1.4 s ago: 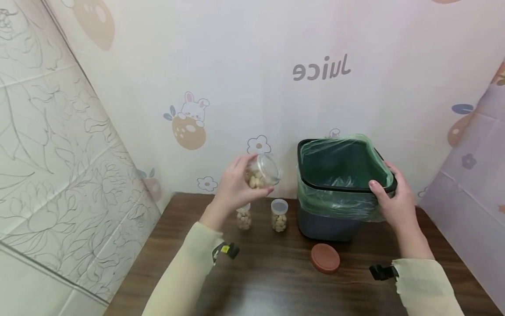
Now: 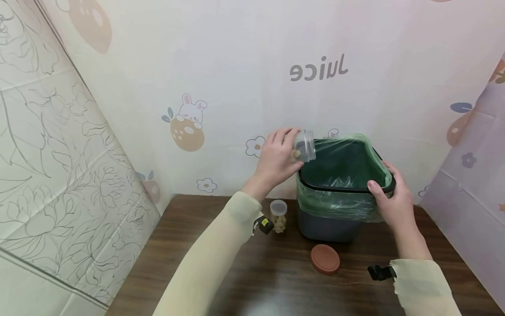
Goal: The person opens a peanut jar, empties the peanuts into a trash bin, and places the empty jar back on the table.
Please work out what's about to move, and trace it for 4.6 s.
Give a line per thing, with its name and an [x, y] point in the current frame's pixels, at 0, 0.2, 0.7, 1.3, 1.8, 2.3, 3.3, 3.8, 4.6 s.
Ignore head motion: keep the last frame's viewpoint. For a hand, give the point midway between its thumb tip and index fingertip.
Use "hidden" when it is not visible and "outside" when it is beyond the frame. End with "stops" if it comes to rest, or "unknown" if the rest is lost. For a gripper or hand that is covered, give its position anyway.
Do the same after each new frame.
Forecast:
wide clear glass jar: [301, 147] [304, 147] [313, 150] [319, 153] [323, 156] [326, 157] [329, 162] stops
left hand: [310, 145] [312, 145] [320, 146] [326, 148] [329, 146] [333, 148] [338, 151] [341, 153] [344, 161]

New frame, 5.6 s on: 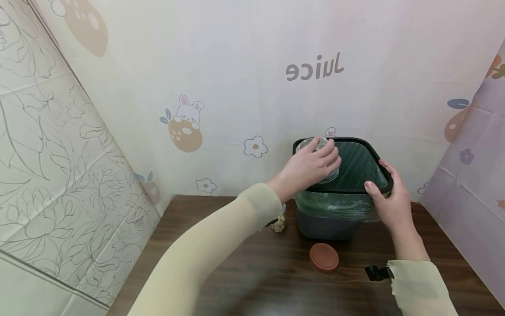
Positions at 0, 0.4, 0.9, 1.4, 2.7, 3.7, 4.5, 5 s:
wide clear glass jar: [323, 162] [322, 160] [325, 161] [323, 155] [229, 164] [205, 205] [207, 211] [206, 211]
left hand: [339, 158] [337, 156] [339, 156] [330, 147] [238, 164] [211, 203] [213, 210] [212, 211]

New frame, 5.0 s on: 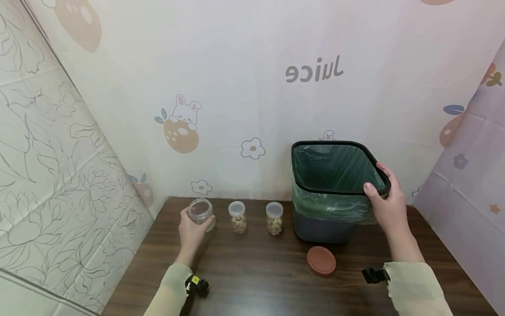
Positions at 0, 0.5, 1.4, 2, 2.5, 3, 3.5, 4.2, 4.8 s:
left hand: [208, 214] [207, 215] [208, 216] [201, 214] [226, 216] [242, 217] [244, 216] [246, 217] [243, 221]

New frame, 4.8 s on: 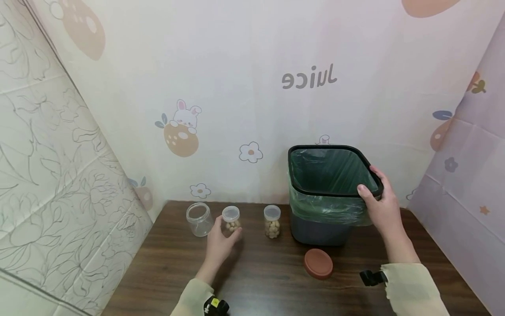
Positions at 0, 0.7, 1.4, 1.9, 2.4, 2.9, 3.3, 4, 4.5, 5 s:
small lidded plastic peanut jar: [231, 221] [231, 223] [249, 235] [259, 244] [264, 249] [266, 251] stops
left hand: [242, 223] [241, 227] [257, 237] [266, 246] [271, 253] [272, 254] stops
right hand: [377, 175] [386, 186] [314, 238] [284, 240] [282, 243] [280, 244] [280, 246] stops

